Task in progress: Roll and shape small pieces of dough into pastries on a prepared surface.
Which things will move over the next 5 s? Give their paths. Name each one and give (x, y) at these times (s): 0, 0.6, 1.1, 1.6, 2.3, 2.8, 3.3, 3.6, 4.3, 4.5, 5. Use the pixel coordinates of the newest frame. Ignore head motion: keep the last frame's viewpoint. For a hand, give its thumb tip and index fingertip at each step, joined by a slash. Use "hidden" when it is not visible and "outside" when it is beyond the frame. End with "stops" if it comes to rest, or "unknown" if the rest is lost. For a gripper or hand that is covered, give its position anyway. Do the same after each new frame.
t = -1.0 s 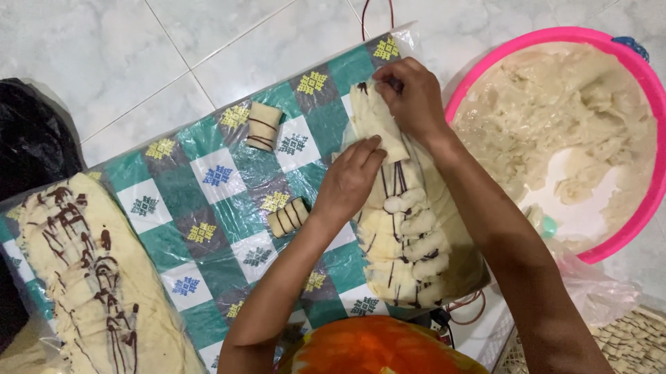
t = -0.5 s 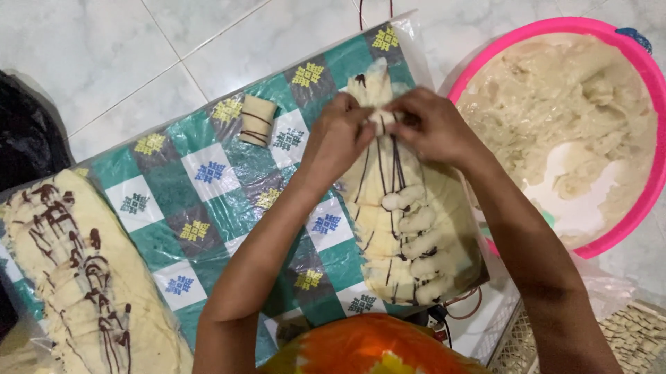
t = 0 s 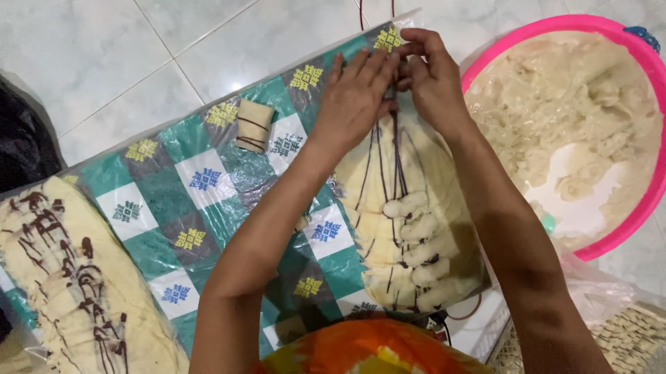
chocolate-striped dough roll: (389, 93) (295, 128) stops
chocolate-striped dough roll: (406, 205) (404, 206) (402, 174) (393, 179) (398, 163) (394, 152) (402, 167) (397, 136) (354, 94) (344, 102) (344, 102)
chocolate-striped dough roll: (418, 229) (418, 229) (418, 229) (418, 229) (418, 229) (418, 229) (418, 229) (418, 229) (418, 229) (419, 225) (412, 201)
left hand: (392, 86)/(395, 53) (389, 222)/(390, 220) (410, 202)/(403, 166) (373, 190)/(358, 176) (399, 191)/(402, 174) (396, 188)/(408, 176) (398, 182)/(396, 168) (387, 156)/(394, 115) (370, 124)/(373, 103) (401, 245)/(392, 246) (402, 211)/(394, 201)
right hand: (417, 58)/(404, 37) (427, 215)/(425, 206) (416, 165)/(416, 150) (439, 181)/(438, 157) (402, 197)/(405, 185) (407, 102)/(404, 98) (404, 189)/(409, 157) (406, 130)/(408, 121) (446, 209)/(445, 203) (444, 234)/(441, 225) (426, 204)/(433, 190)

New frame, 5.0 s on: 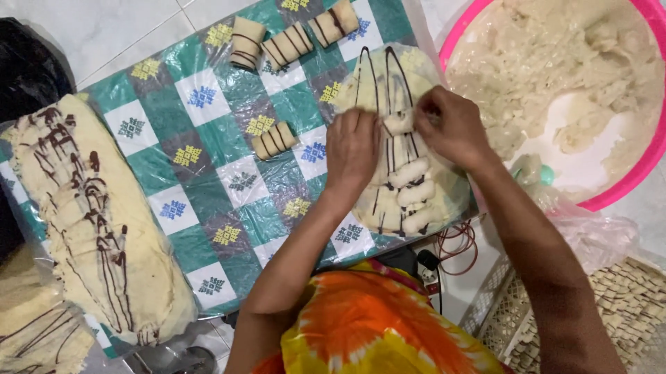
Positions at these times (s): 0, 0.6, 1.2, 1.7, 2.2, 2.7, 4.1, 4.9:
chocolate-striped dough roll: (399, 123) (397, 120) (403, 114) (394, 97) (395, 96) (393, 79) (377, 25) (377, 25)
chocolate-striped dough roll: (409, 172) (409, 172) (409, 172) (409, 172) (409, 172) (409, 172) (411, 169) (402, 145)
left hand: (386, 124)/(380, 116) (383, 138)/(372, 99) (415, 134)/(410, 122) (400, 120)/(405, 109) (398, 131)/(398, 114) (388, 106)/(391, 55) (398, 182)/(391, 184) (403, 177)/(381, 135)
right hand: (412, 123)/(420, 111) (422, 132)/(414, 106) (437, 108)/(443, 113) (427, 68)/(424, 70) (400, 50)/(399, 50) (401, 78)/(400, 63) (429, 169)/(433, 162) (420, 164)/(426, 128)

